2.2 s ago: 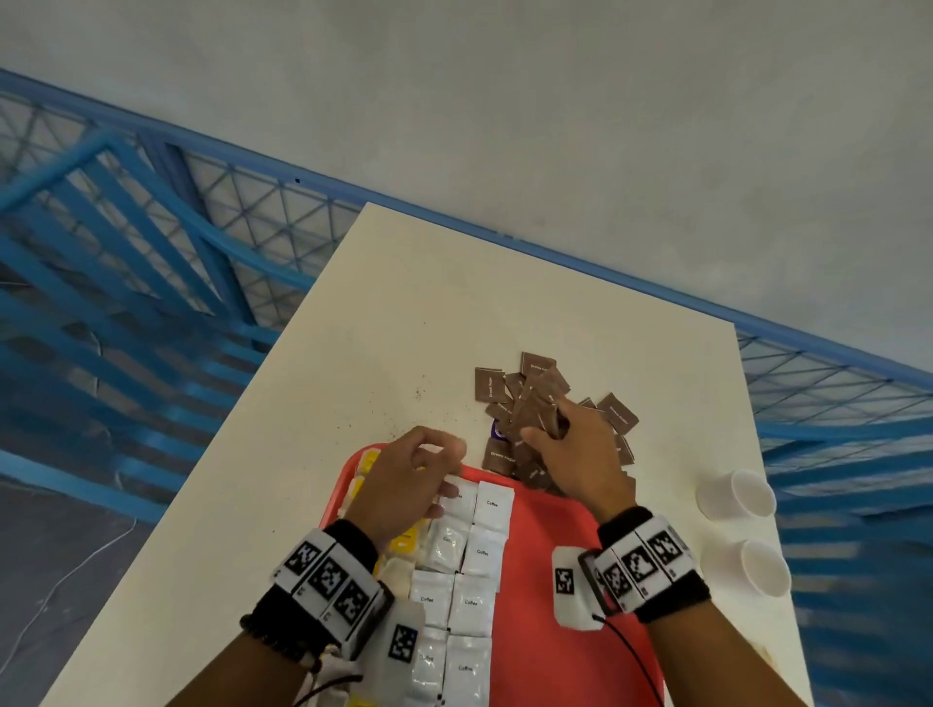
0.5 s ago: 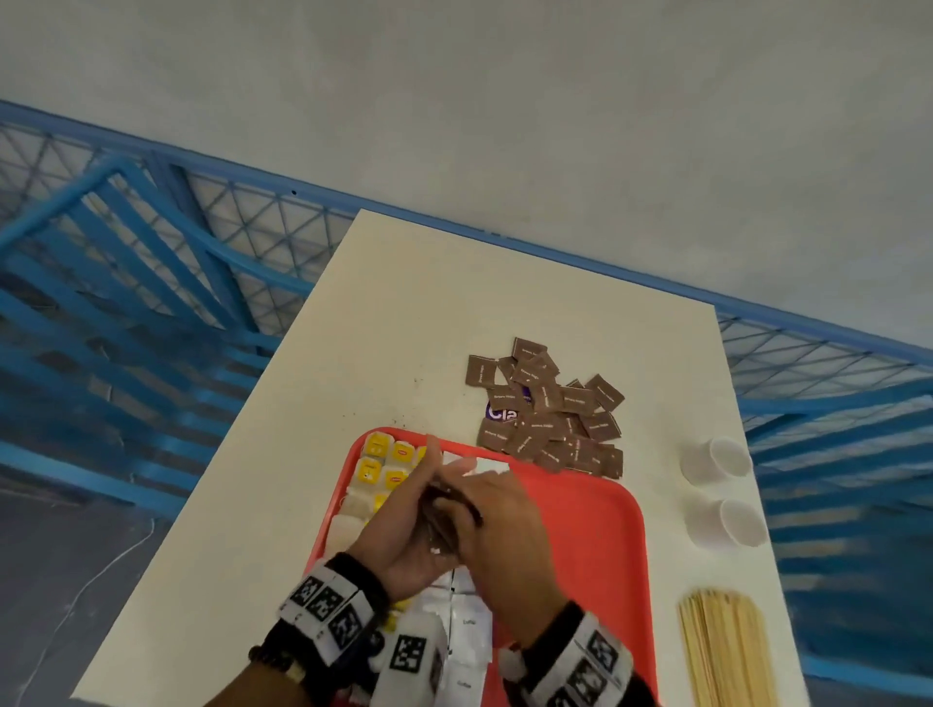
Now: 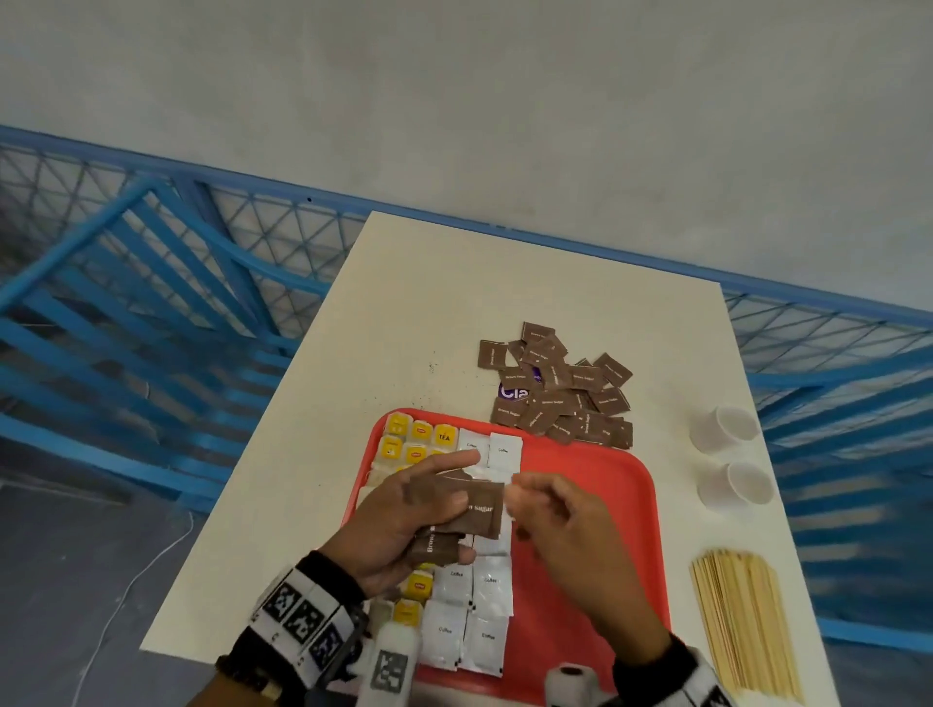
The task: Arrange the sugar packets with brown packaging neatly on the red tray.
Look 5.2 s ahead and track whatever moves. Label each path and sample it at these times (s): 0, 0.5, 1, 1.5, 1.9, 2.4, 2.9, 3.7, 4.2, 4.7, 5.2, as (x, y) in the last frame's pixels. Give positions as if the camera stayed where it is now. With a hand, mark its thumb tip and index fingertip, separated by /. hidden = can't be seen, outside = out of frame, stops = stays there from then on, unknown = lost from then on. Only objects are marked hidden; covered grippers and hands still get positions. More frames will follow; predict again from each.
red tray: (507, 554) (507, 554) (507, 554) (507, 554) (507, 554) (507, 554) (465, 554) (440, 568) stops
small stack of brown sugar packets: (436, 544) (445, 559) (470, 606) (439, 595) (423, 599) (433, 579) (417, 577) (465, 560) (452, 543) (437, 550) (420, 583)
brown sugar packet: (478, 509) (511, 564) (529, 559) (558, 480) (543, 463) (500, 475) stops
brown sugar packet: hidden hidden hidden hidden hidden hidden hidden (475, 555) (502, 533) (528, 503) (535, 481)
left hand: (475, 499)/(484, 462) (474, 509)/(466, 543) (503, 554)/(478, 574) (461, 552)/(450, 571) (444, 556)/(436, 573) (448, 536)/(445, 553) (435, 535)/(429, 551) (489, 511)/(478, 530) (483, 500)/(485, 503) (474, 532)/(468, 551) (454, 549)/(449, 570)
right hand: (507, 494)/(508, 486) (524, 525)/(522, 560) (555, 528)/(549, 564) (566, 483)/(565, 501) (552, 460)/(557, 470) (593, 468)/(598, 483) (624, 564)/(632, 560) (539, 530)/(550, 533) (533, 511)/(530, 528) (539, 513)/(538, 518) (545, 485)/(557, 495)

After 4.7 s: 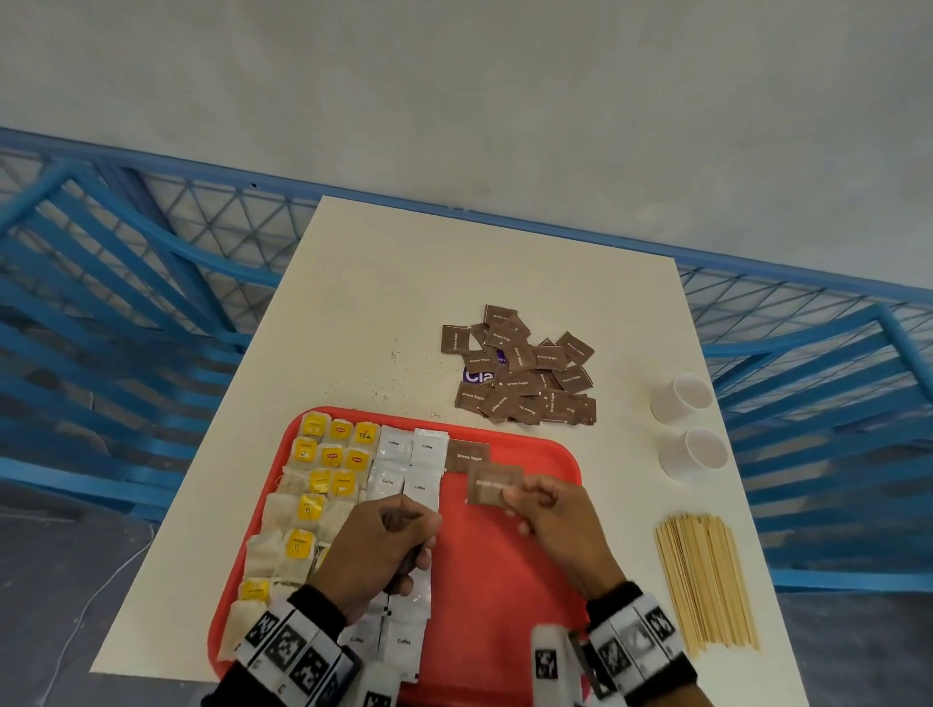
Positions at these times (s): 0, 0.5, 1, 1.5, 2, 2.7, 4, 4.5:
small stack of brown sugar packets: (404, 539) (387, 574) (405, 547) (417, 565) (417, 571) (410, 580) (402, 579) (407, 592)
brown sugar packet: (494, 485) (503, 463) stops
brown sugar packet: hidden hidden hidden (465, 513) (466, 514) (469, 520) (462, 490) (462, 490)
brown sugar packet: hidden hidden hidden hidden hidden hidden (445, 523) (463, 537)
left hand: (440, 518)/(436, 538) (421, 537)/(417, 559) (436, 506)/(452, 504) (448, 519)/(446, 534) (437, 521)/(437, 553) (432, 536)/(429, 564) (437, 522)/(439, 535) (447, 533)/(442, 570)
right hand: (506, 494)/(505, 499) (513, 466)/(524, 475) (429, 534)/(445, 545) (497, 502)/(486, 545) (474, 540)/(482, 552) (479, 520)/(476, 521) (470, 506)/(463, 530) (481, 510)/(471, 527)

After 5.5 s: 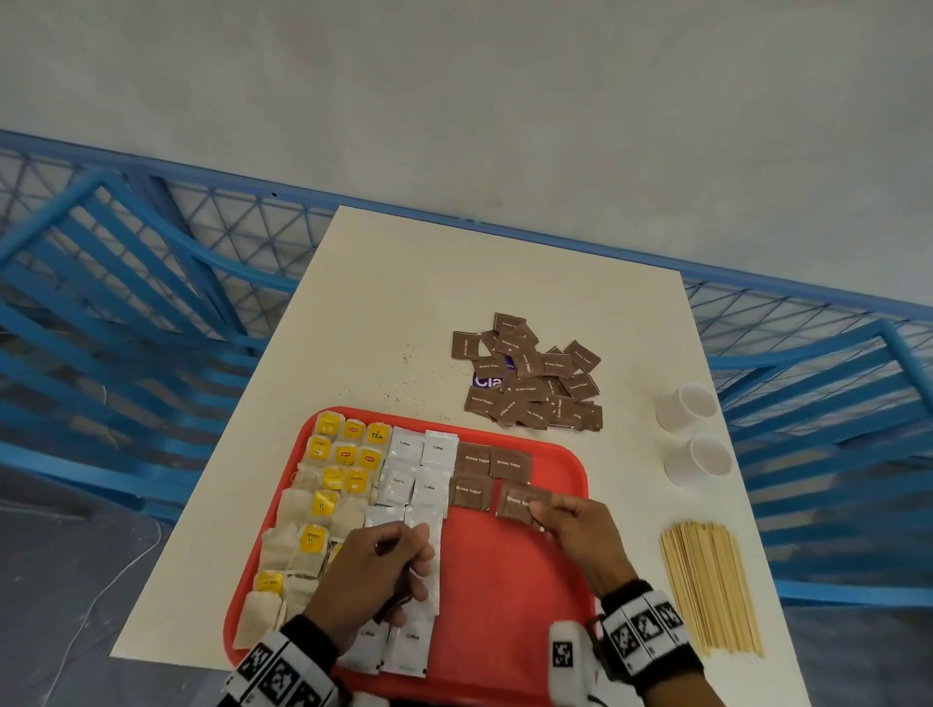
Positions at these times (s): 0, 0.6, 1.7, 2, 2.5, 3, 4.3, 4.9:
small stack of brown sugar packets: (398, 587) (390, 598) (412, 637) (407, 644) (421, 638) (400, 634) (342, 613) (341, 594)
brown sugar packet: hidden hidden (475, 578) (472, 577) (490, 576) (473, 576) (465, 534) (463, 527)
left hand: (431, 527)/(434, 564) (424, 527)/(431, 562) (465, 589)/(451, 604) (459, 607)/(439, 619) (464, 593)/(454, 618) (446, 592)/(435, 622) (372, 564)/(377, 569) (359, 575)/(378, 553)
right hand: (532, 506)/(538, 521) (518, 497)/(533, 510) (504, 553)/(507, 575) (510, 566)/(508, 574) (528, 528)/(522, 575) (490, 575)/(497, 590) (481, 536)/(488, 557) (478, 523)/(492, 545)

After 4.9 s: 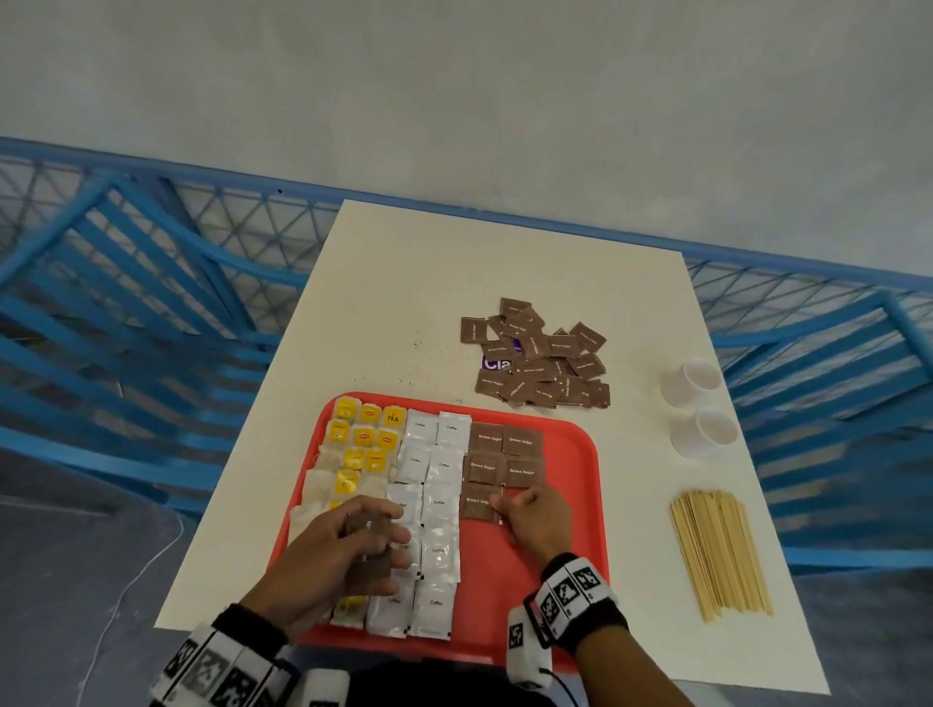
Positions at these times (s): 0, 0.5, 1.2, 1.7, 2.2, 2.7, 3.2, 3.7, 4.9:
small stack of brown sugar packets: (370, 560) (437, 561) (442, 568) (420, 558) (411, 575) (406, 583) hidden hidden hidden
brown sugar packet: hidden (470, 515) (486, 511) (480, 520) (516, 524) (522, 509) hidden hidden (522, 506)
brown sugar packet: hidden hidden hidden hidden hidden hidden (458, 524) (482, 501) (498, 548)
left hand: (386, 542)/(403, 522) (470, 532)/(473, 541) (482, 530)/(455, 550) (459, 518)/(450, 539) (438, 536)/(441, 560) (433, 535)/(436, 554) (444, 491)/(473, 483) (433, 457)/(442, 484) (430, 546)/(418, 569)
right hand: (493, 497)/(508, 517) (481, 489)/(490, 526) (482, 511)/(492, 540) (493, 507)/(515, 533) (523, 524)/(516, 522) (536, 503)/(559, 513) (468, 499)/(480, 517) (488, 482)/(499, 505) (502, 555)/(518, 577)

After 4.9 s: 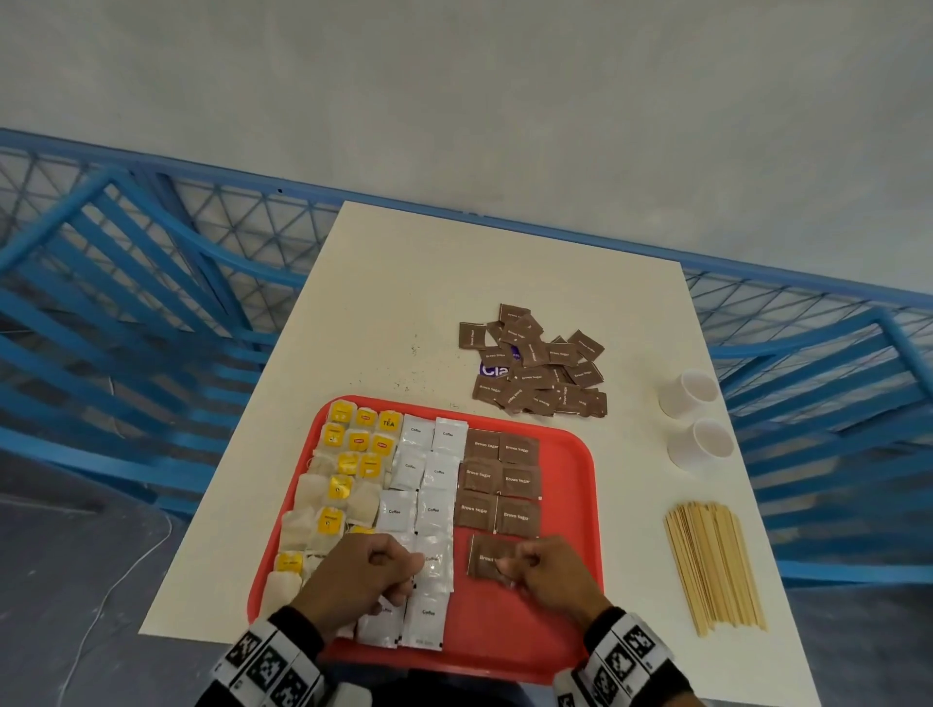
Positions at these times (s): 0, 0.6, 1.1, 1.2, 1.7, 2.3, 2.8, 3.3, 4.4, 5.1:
brown sugar packet: (493, 558) (473, 547) stops
handful of brown sugar packets: hidden hidden hidden hidden hidden hidden (520, 404) (449, 490) (375, 463) (396, 466)
left hand: (424, 556)/(411, 578) (421, 553)/(407, 573) (423, 555)/(406, 573) (421, 556)/(404, 575) (423, 554)/(406, 574) (425, 477)/(408, 515) (439, 469)/(426, 498) (449, 436)/(478, 442) (373, 410)/(389, 436) (403, 416)/(418, 434)
right hand: (496, 565)/(512, 588) (485, 540)/(516, 564) (518, 531)/(514, 506) (518, 529)/(518, 508) (478, 574)/(468, 550) (500, 391)/(539, 376) (518, 400)/(524, 413) (440, 473)/(455, 470) (464, 382)/(461, 358) (542, 321)/(541, 300)

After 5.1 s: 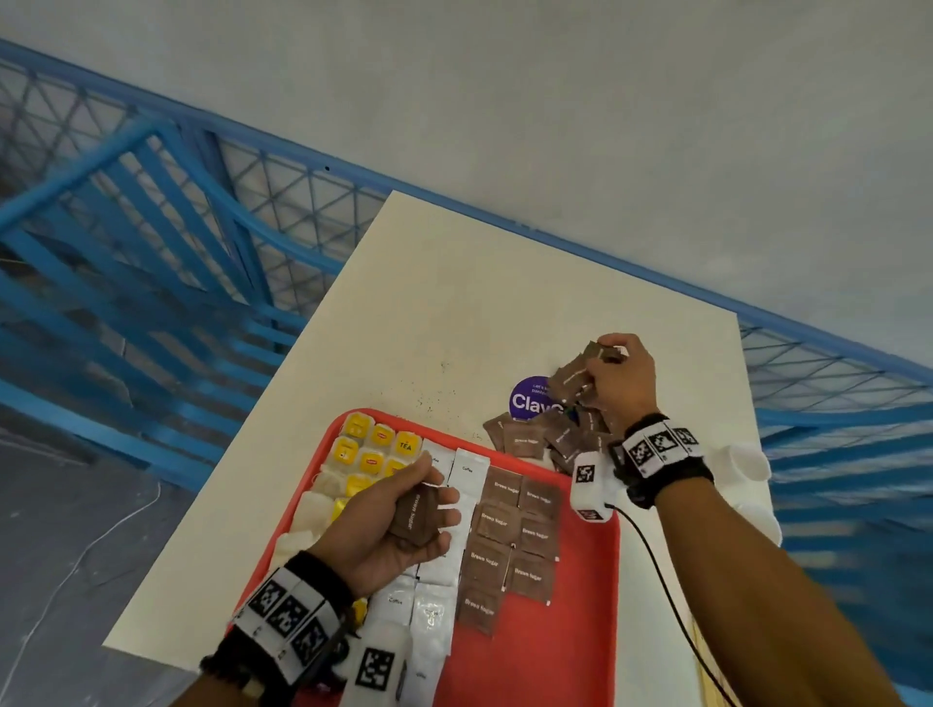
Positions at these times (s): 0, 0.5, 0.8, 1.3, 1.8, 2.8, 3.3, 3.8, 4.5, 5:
brown sugar packet: hidden hidden hidden hidden (528, 637) (549, 573) (528, 628) hidden hidden (546, 667)
brown sugar packet: hidden hidden hidden hidden hidden hidden hidden (506, 637) (514, 603) (511, 617)
handful of brown sugar packets: (415, 515) (494, 545) (500, 588) (491, 625) (462, 645) (481, 604) (436, 644) (466, 636) (465, 616) (468, 585)
left hand: (431, 458)/(444, 480) (498, 489)/(551, 525) (536, 548)/(562, 560) (492, 613)/(523, 582) (508, 610)/(486, 622) (521, 570)/(511, 586) (466, 604)/(463, 615) (493, 629)/(501, 589) (508, 613)/(481, 598) (505, 593)/(489, 571)
right hand: (593, 365)/(596, 342) (491, 574)/(488, 489) (499, 627)/(530, 501) (514, 619)/(511, 602) (531, 593)/(526, 617) (559, 572)/(556, 578) (540, 628)/(550, 652) (526, 613)/(532, 625) (517, 610)/(526, 612) (523, 605)/(522, 604)

